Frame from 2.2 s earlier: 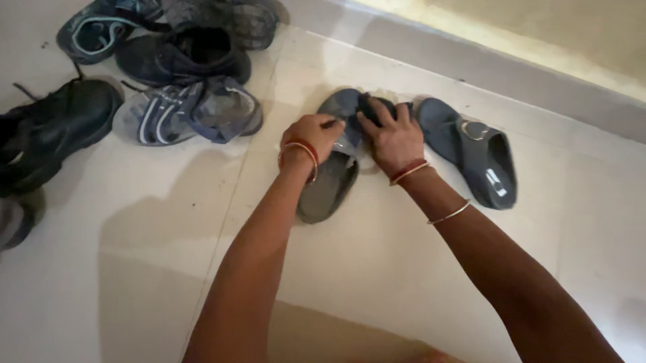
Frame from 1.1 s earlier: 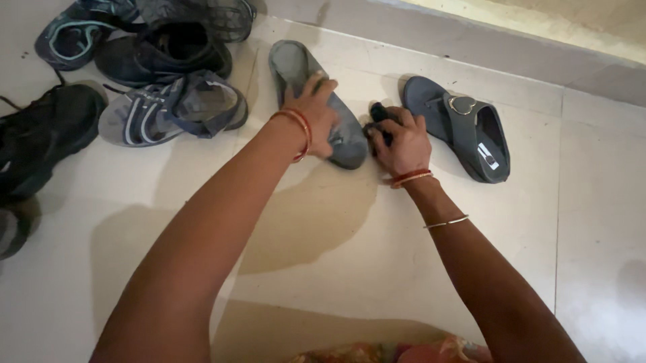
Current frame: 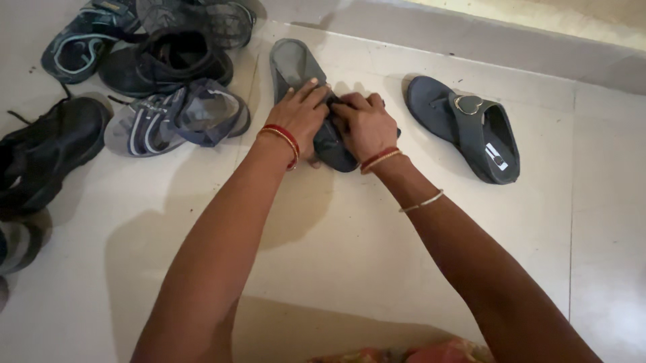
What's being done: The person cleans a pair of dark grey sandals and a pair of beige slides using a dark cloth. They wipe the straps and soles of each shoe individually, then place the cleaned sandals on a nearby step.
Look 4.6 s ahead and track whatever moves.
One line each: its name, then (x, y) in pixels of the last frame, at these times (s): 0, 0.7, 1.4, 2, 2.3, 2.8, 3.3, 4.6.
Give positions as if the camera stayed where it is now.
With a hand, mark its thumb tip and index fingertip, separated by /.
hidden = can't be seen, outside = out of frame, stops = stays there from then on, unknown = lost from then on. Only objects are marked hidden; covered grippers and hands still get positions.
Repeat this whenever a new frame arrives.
dark grey sandal with heart buckle: (315, 105) (311, 106) (310, 102) (313, 102) (308, 98) (310, 102) (313, 120) (321, 104)
dark cloth: (345, 121) (334, 120) (339, 115) (351, 116) (353, 110) (393, 149) (392, 149) (362, 145)
left hand: (312, 163)/(323, 110) (313, 168)/(321, 110) (314, 165)/(322, 106) (321, 165)/(319, 115) (326, 159)/(318, 107) (323, 159)/(320, 103) (355, 122)/(330, 101) (299, 70)/(302, 87)
right hand: (339, 119)/(333, 108) (336, 134)/(325, 125) (338, 129)/(324, 122) (346, 118)/(339, 106) (350, 116)/(347, 96) (389, 132)/(393, 118) (389, 131)/(394, 120) (354, 164)/(338, 146)

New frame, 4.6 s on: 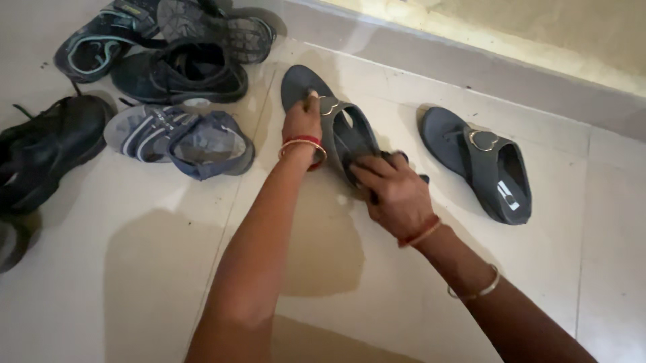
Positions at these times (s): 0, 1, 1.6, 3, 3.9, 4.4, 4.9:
dark cloth: (376, 169) (366, 175) (354, 146) (376, 162) (363, 153) (363, 153) (366, 180)
right hand: (366, 188)/(353, 169) (364, 193)/(349, 171) (347, 161)/(334, 152) (369, 180)/(357, 166) (362, 172)/(347, 161) (360, 175)/(344, 158) (355, 186)/(350, 168)

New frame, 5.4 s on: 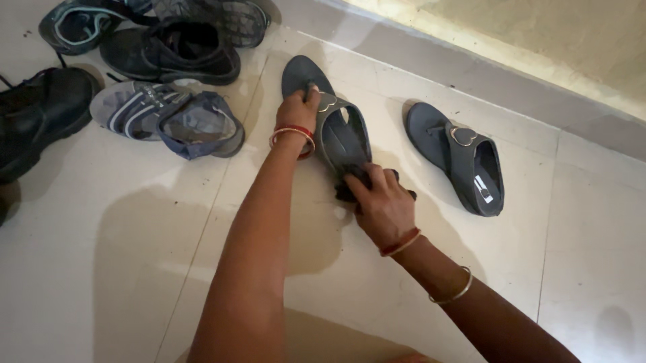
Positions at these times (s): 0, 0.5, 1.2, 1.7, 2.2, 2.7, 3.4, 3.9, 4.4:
dark grey sandal with heart buckle: (329, 118) (327, 115) (329, 121) (325, 115) (331, 125) (307, 98) (327, 115) (344, 124) (345, 126)
dark cloth: (357, 186) (344, 143) (356, 175) (343, 132) (375, 178) (416, 184) (364, 160) (365, 148) (379, 141)
left hand: (315, 86)/(310, 100) (310, 80)/(312, 88) (311, 85)/(313, 94) (314, 85)/(315, 97) (317, 87)/(317, 103) (289, 87)/(298, 89) (323, 109)/(319, 96) (334, 116)/(329, 105) (330, 134)/(326, 107)
right hand: (357, 201)/(346, 178) (339, 154)/(338, 133) (358, 196)/(341, 175) (334, 157)/(325, 151) (369, 199)/(359, 181) (424, 154)/(421, 140) (363, 154)/(358, 135) (346, 170)/(329, 151) (374, 138)/(373, 122)

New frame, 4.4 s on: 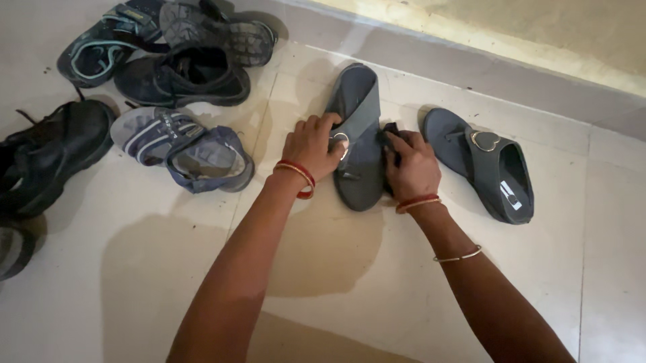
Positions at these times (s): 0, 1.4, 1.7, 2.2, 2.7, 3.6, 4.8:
dark grey sandal with heart buckle: (356, 137) (356, 136) (358, 137) (354, 136) (356, 139) (344, 166) (337, 157)
dark cloth: (392, 151) (405, 156) (404, 157) (403, 156) (403, 157) (404, 156) (379, 151)
left hand: (342, 147)/(336, 119) (362, 151)/(364, 136) (345, 111)/(343, 109) (371, 151)/(373, 135) (359, 118)/(356, 118) (350, 177)/(346, 148) (326, 115)/(326, 137)
right hand: (387, 148)/(384, 133) (411, 137)/(404, 135) (410, 137)/(404, 134) (411, 137)/(404, 136) (411, 136)/(404, 136) (411, 136)/(405, 136) (379, 153)/(378, 135)

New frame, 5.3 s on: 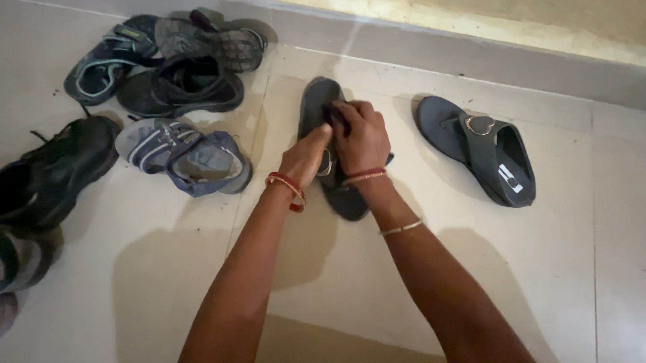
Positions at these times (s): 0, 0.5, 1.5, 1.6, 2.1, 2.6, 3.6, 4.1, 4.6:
dark grey sandal with heart buckle: (330, 148) (333, 144) (332, 145) (331, 144) (337, 134) (338, 135) (337, 139) (334, 137) (312, 143)
dark cloth: (343, 123) (335, 153) (345, 109) (333, 115) (338, 89) (370, 120) (364, 121) (338, 148) (407, 143)
left hand: (325, 127)/(320, 133) (331, 173)/(327, 131) (342, 169)/(328, 131) (339, 165)/(330, 127) (349, 158)/(325, 115) (346, 160)/(328, 118) (344, 165)/(331, 123) (341, 158)/(329, 120) (316, 158)/(330, 143)
right hand: (337, 120)/(337, 104) (346, 169)/(336, 151) (343, 124)/(340, 104) (326, 120)/(324, 99) (337, 92)/(334, 78) (367, 113)/(363, 98) (364, 107)/(365, 93) (347, 157)/(341, 139) (414, 117)/(411, 114)

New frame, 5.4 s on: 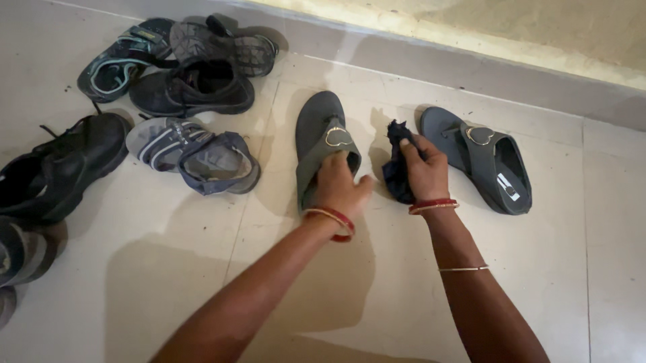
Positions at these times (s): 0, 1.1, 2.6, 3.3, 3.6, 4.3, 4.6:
dark grey sandal with heart buckle: (325, 151) (305, 140) (340, 149) (341, 154) (341, 154) stops
dark cloth: (399, 161) (330, 134) (362, 169) (359, 154) (368, 160) (367, 156) (372, 166)
left hand: (367, 172)/(345, 149) (352, 193)/(325, 149) (332, 130)/(331, 149) (324, 132)/(323, 139) (326, 133)/(323, 144) (328, 135)/(326, 142) (332, 133)/(329, 143)
right hand: (403, 141)/(397, 143) (334, 142)/(324, 124) (347, 165)/(359, 164) (351, 154)/(351, 141) (369, 158)/(370, 151) (359, 167)/(354, 149) (372, 154)/(371, 144)

